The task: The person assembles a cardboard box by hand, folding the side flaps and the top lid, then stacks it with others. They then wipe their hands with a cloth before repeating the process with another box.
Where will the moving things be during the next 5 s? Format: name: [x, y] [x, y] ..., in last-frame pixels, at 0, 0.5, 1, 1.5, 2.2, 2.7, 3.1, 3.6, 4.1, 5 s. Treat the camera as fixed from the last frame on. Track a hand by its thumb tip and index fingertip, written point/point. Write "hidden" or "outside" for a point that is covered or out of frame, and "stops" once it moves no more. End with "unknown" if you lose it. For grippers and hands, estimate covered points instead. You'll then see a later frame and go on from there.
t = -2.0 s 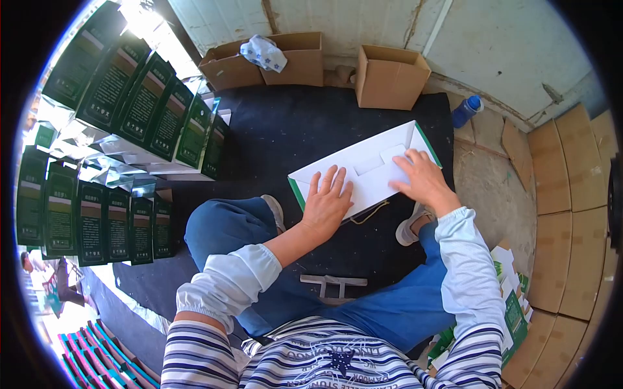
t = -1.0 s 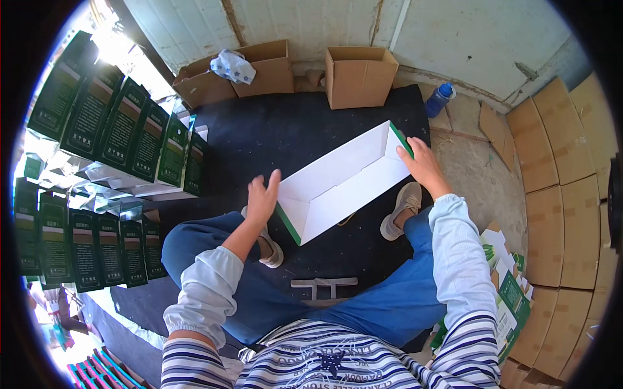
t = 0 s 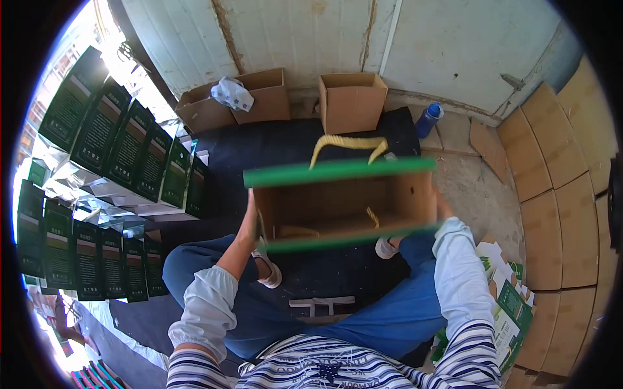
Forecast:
green and white printed gift box: [341, 202] [332, 222] [333, 220] [333, 207] [327, 210] [324, 209] [325, 209] [323, 212] [326, 210] [331, 210]
left hand: [249, 192]/[271, 191] [270, 209]/[272, 217] [280, 212]/[269, 212] [278, 201]/[269, 201] [274, 203]/[274, 202] [269, 200]/[267, 204] [272, 196]/[265, 198] [282, 218]/[272, 202] stops
right hand: [421, 173]/[406, 183] [390, 193]/[382, 203] [381, 207]/[391, 211] [383, 196]/[390, 174] [373, 210]/[370, 180] [364, 215]/[369, 179] [361, 209]/[370, 187] [362, 209]/[360, 177] [364, 213]/[362, 182] [376, 208]/[380, 213]

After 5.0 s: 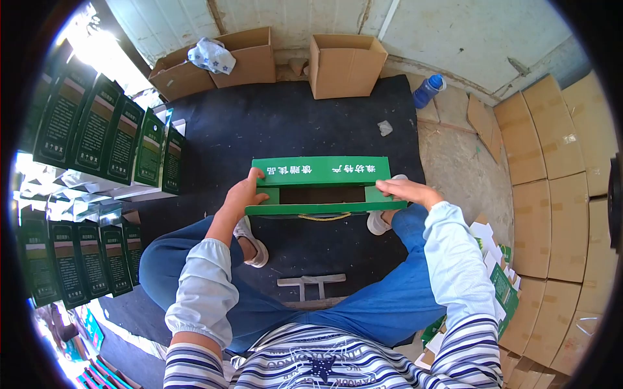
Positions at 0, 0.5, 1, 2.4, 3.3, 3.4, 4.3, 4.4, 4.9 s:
green and white printed gift box: [324, 187] [321, 188] [325, 188] [324, 186] [321, 187] [322, 186] [238, 146] [213, 152] [199, 267]
left hand: [264, 196]/[258, 175] [255, 171]/[248, 164] [286, 221]/[279, 181] [287, 218]/[283, 181] [274, 195]/[246, 181] [275, 194]/[251, 186] [183, 141]/[162, 116] [152, 165]/[127, 142] [157, 235]/[136, 227]
right hand: [377, 186]/[379, 191] [371, 188]/[380, 182] [382, 190]/[388, 181] [374, 186]/[394, 179] [375, 181]/[390, 178] [377, 180]/[387, 180] [326, 136]/[322, 147] [294, 143]/[295, 151] [223, 224]/[231, 226]

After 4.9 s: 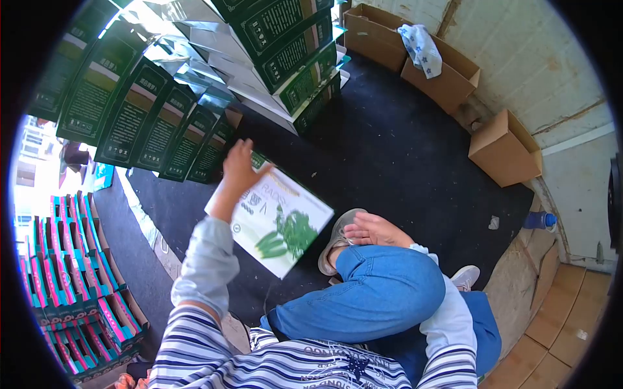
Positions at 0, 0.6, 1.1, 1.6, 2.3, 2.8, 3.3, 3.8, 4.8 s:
green and white printed gift box: [273, 216] [251, 174] [243, 168] [251, 170] [242, 166] stops
green and white printed gift box: outside outside outside outside outside outside outside [555, 314] [493, 295]
left hand: [268, 165]/[248, 140] [288, 208]/[287, 182] [281, 195]/[275, 171] [321, 215]/[323, 209] [447, 278]/[449, 253] [438, 267]/[438, 240] [489, 294]/[504, 275] [499, 263]/[503, 234] [467, 261]/[471, 249]
right hand: [356, 218]/[351, 218] [401, 270]/[396, 265] [414, 298]/[407, 289] outside/[487, 386] outside outside unknown

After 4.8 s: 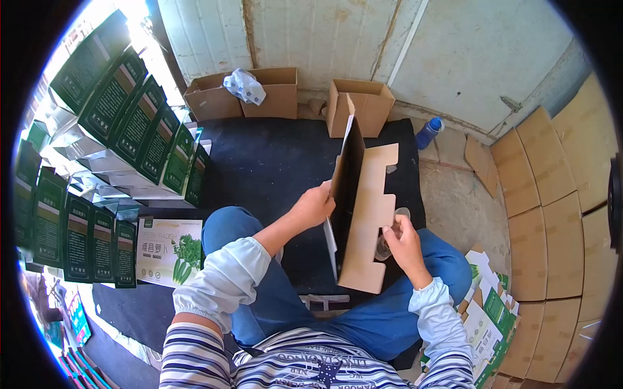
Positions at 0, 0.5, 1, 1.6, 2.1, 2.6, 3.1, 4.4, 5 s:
green and white printed gift box: [358, 199] [335, 219] [337, 190] [330, 197] [350, 183] [351, 189] [349, 184] [353, 193] [355, 186]
left hand: [332, 198]/[332, 189] [318, 203]/[325, 195] [226, 133]/[227, 129] [327, 196]/[315, 164] [313, 189]/[307, 151] [323, 196]/[325, 162] [329, 199]/[330, 165] [340, 207]/[335, 189] [344, 236]/[332, 201]
right hand: [386, 227]/[389, 220] [404, 191]/[407, 163] [401, 176]/[407, 176] [358, 209]/[362, 211] [385, 189]/[390, 192] [381, 187]/[389, 180] [370, 146]/[367, 130] [358, 229]/[356, 225] [370, 115]/[386, 114]

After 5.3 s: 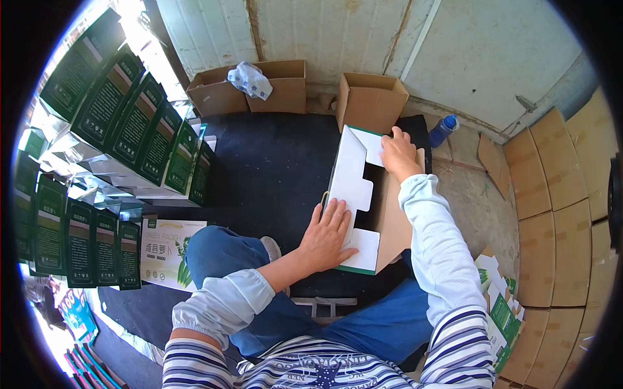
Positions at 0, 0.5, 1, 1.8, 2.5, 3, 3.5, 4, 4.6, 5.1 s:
green and white printed gift box: [372, 199] [365, 205] [362, 190] [363, 182] [359, 184] [361, 228] [369, 170] [361, 213] [363, 221] [364, 218]
left hand: [355, 247]/[347, 212] [379, 281]/[369, 256] [326, 206]/[312, 207] [334, 206]/[326, 181] [284, 154]/[279, 163] [301, 192]/[304, 205] [273, 173]/[286, 177] [298, 195]/[294, 190] [309, 203]/[296, 191] [309, 198]/[295, 190]
right hand: [380, 151]/[386, 143] [395, 168]/[406, 160] [427, 176]/[427, 204] [388, 209]/[392, 184] [427, 163]/[420, 169] [417, 197]/[413, 202] [439, 182]/[422, 187] [417, 201]/[412, 198] [413, 211]/[414, 203] [411, 217]/[411, 198]

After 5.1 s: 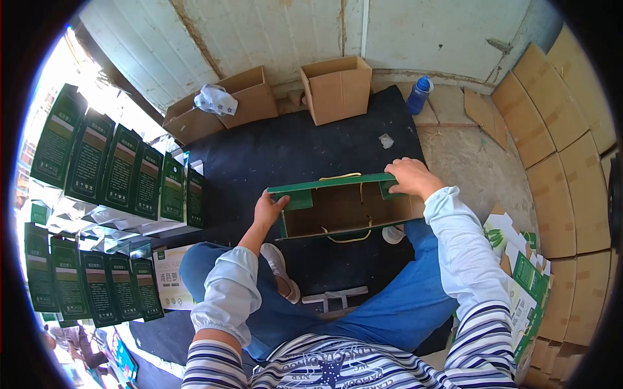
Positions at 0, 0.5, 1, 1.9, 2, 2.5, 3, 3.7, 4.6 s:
left hand: [288, 198]/[275, 193] [285, 200]/[282, 196] [284, 208]/[278, 208] [298, 220]/[279, 209] [298, 221]/[278, 206] [297, 219]/[280, 205] [298, 218]/[280, 205] [296, 218]/[280, 204] [294, 209]/[280, 201]
right hand: [393, 193]/[389, 173] [369, 190]/[381, 166] [373, 200]/[374, 173] [372, 196]/[369, 174] [372, 198]/[370, 175] [387, 192]/[392, 172] [406, 214]/[408, 188] [407, 216]/[416, 207] [396, 201]/[403, 192]

